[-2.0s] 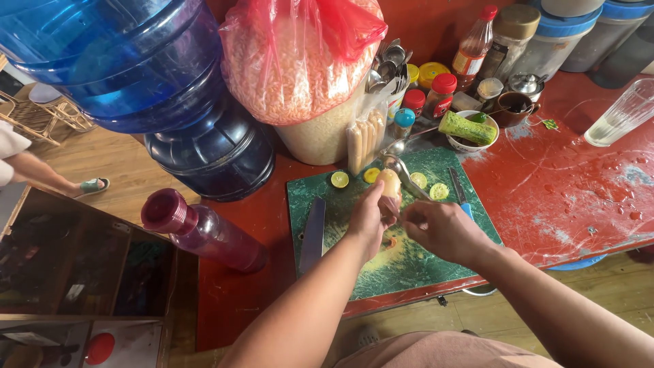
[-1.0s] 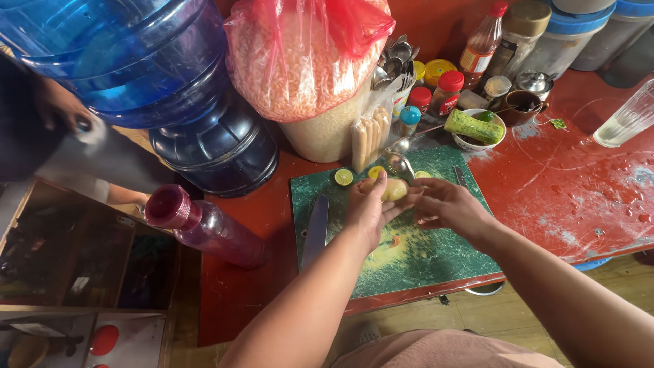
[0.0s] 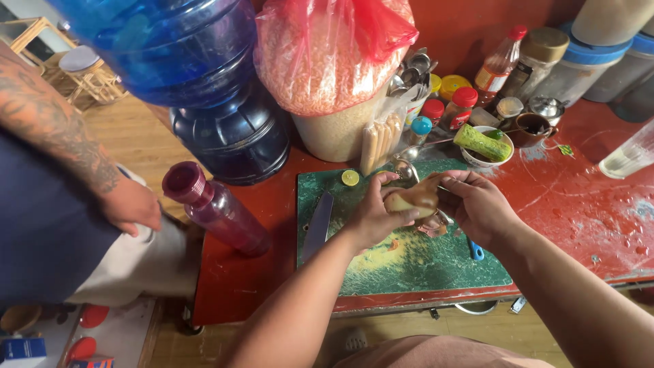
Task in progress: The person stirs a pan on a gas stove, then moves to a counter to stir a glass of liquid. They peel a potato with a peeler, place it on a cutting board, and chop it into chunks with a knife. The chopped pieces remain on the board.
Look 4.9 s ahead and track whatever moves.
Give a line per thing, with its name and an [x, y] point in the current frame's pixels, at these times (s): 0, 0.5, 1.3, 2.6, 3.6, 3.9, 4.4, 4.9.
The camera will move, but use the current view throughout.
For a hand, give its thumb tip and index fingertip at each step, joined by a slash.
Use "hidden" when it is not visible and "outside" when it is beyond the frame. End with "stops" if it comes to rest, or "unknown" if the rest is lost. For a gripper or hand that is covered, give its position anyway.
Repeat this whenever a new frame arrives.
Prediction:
peeled potato: [409, 202] [396, 206] [394, 197] [392, 191] [392, 205] [389, 219] [386, 221] [383, 219]
left hand: [418, 213]/[393, 178] [406, 222]/[399, 172] [410, 208]/[398, 182] [395, 188]/[388, 183] [404, 203]/[389, 194] [404, 213]/[382, 203] [374, 199]/[375, 198] [375, 204]/[391, 204]
right hand: [449, 178]/[444, 176] [420, 208]/[416, 207] [426, 193]/[425, 191] [432, 218]/[431, 214] [415, 207]/[412, 198] [402, 217]/[401, 209] [404, 203]/[405, 203] [419, 183]/[405, 189]

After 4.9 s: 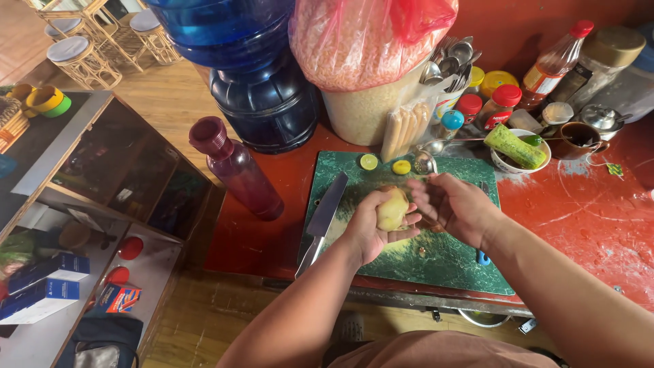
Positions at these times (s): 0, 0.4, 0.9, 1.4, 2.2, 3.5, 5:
peeled potato: [391, 209] [381, 210] [363, 216] [362, 221] [349, 225] [393, 240] [392, 239]
small blue-handled knife: [482, 250] [482, 250] [482, 250] [482, 250] [482, 250] [468, 245] [365, 194]
left hand: [385, 193]/[402, 195] [379, 193]/[392, 196] [360, 198]/[372, 205] [360, 206]/[370, 209] [358, 226]/[353, 223] [392, 252]/[391, 224] [324, 240]/[309, 209]
right hand: [435, 178]/[420, 182] [437, 195]/[428, 185] [418, 206]/[412, 203] [401, 235]/[392, 230] [400, 216]/[394, 213] [474, 251]/[474, 248] [371, 201]/[382, 196]

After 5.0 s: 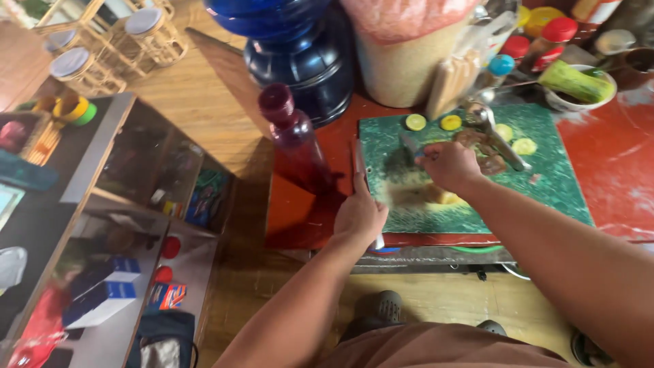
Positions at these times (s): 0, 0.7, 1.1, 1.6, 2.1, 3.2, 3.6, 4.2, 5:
peeled potato: [443, 194] [459, 192] [453, 196] [449, 193] [451, 193] [455, 192] [453, 192] [458, 191] [476, 196]
large steel kitchen knife: [362, 179] [492, 194] [478, 193] [482, 191] [482, 192] [483, 193] [478, 193] [470, 198] [508, 215]
left hand: [377, 202]/[356, 174] [464, 203]/[455, 168] [466, 204]/[449, 190] [465, 200]/[445, 187] [464, 202]/[445, 190] [466, 203]/[446, 191] [464, 201]/[444, 192] [464, 203]/[443, 191] [486, 203]/[482, 194]
right hand: [417, 158]/[426, 154] [497, 223]/[501, 224] [500, 227]/[510, 226] [507, 227]/[514, 222] [507, 229]/[516, 225] [510, 228]/[519, 225] [510, 233]/[513, 226] [496, 240]/[500, 230] [545, 241]/[542, 234]

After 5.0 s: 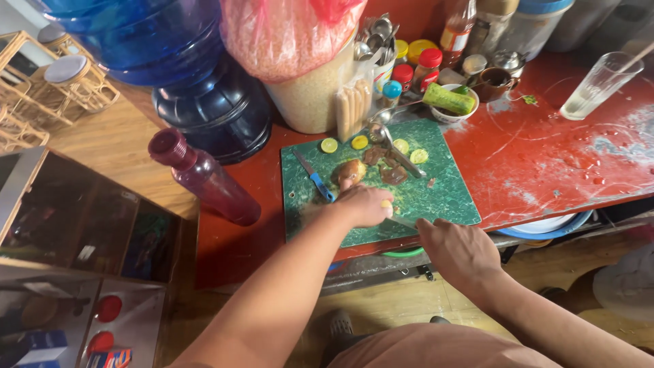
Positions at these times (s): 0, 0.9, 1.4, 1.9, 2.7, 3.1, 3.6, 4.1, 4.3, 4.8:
peeled potato: [385, 206] [382, 205] [389, 203] [390, 205] [384, 207] [388, 205] [391, 198] [395, 198] [397, 203] [395, 189]
large steel kitchen knife: [403, 221] [427, 209] [411, 205] [405, 205] [394, 208] [395, 216] [404, 218] [411, 210] [415, 209] [424, 200]
left hand: [391, 212]/[390, 204] [366, 187]/[368, 179] [390, 211]/[384, 197] [390, 214]/[381, 202] [381, 210]/[378, 212] [380, 208]/[378, 198] [386, 197]/[390, 201] [383, 193]/[392, 198] [391, 194]/[402, 195] [401, 193]/[385, 169]
right hand: [434, 239]/[432, 233] [461, 240]/[465, 239] [431, 233]/[441, 235] [421, 237]/[431, 239] [411, 244]/[418, 245] [407, 251]/[414, 246] [425, 233]/[426, 230] [436, 225]/[435, 226] [437, 222]/[436, 222] [449, 224]/[452, 225]

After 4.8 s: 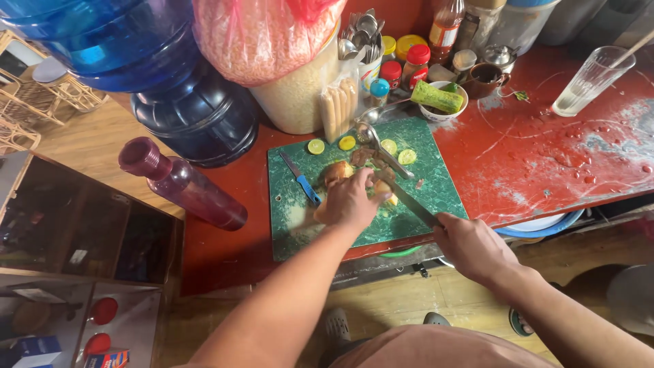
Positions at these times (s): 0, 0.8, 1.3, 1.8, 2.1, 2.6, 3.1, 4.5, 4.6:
peeled potato: [383, 192] [376, 198] [341, 208] [343, 205] [343, 205] [343, 206] [344, 205] [340, 212] [340, 213]
large steel kitchen knife: [413, 204] [421, 204] [389, 211] [359, 214] [357, 213] [358, 213] [359, 213] [361, 235] [359, 237]
left hand: [390, 196]/[373, 172] [367, 194]/[361, 180] [338, 224]/[331, 200] [343, 216]/[333, 200] [344, 217]/[334, 204] [345, 215]/[334, 208] [347, 214]/[336, 206] [348, 215]/[333, 199] [345, 218]/[333, 198]
right hand: [437, 229]/[442, 229] [442, 233]/[450, 237] [407, 236]/[416, 246] [380, 238]/[389, 239] [380, 236]/[390, 240] [380, 239]/[390, 242] [382, 239]/[391, 241] [374, 255]/[382, 261] [371, 257]/[377, 262]

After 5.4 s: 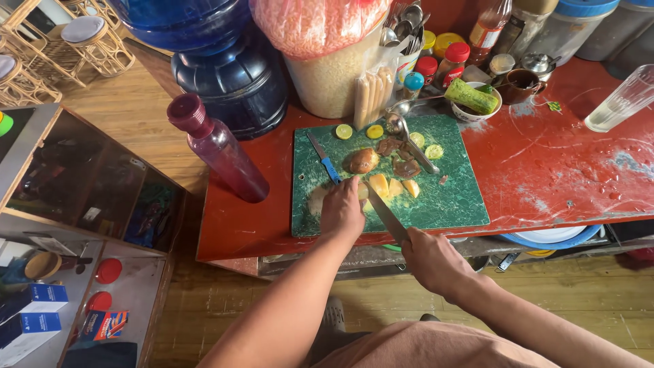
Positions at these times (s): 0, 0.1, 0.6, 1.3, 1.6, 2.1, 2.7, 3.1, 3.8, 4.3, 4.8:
peeled potato: [363, 191] [363, 191] [365, 190] [361, 199] [361, 199] [362, 196] [363, 196] [380, 188] [415, 192] [399, 186] [399, 186]
large steel kitchen knife: [387, 216] [388, 217] [392, 209] [377, 205] [374, 204] [371, 210] [395, 211] [432, 208] [444, 219] [430, 201] [442, 192]
left hand: [357, 203]/[356, 177] [357, 201]/[356, 179] [351, 195]/[353, 189] [359, 198]/[354, 194] [357, 198]/[354, 195] [350, 197]/[357, 196] [356, 202]/[358, 180] [355, 198]/[363, 191] [420, 195]/[416, 191] [400, 176]/[410, 169] [380, 200]/[393, 174]
right hand: [404, 242]/[412, 249] [405, 242]/[412, 249] [410, 237]/[418, 245] [395, 234]/[403, 237] [395, 238]/[401, 237] [389, 240]/[395, 240] [419, 247]/[427, 245] [452, 235]/[460, 240] [464, 240]/[470, 244] [463, 226]/[463, 227] [465, 222]/[468, 228]

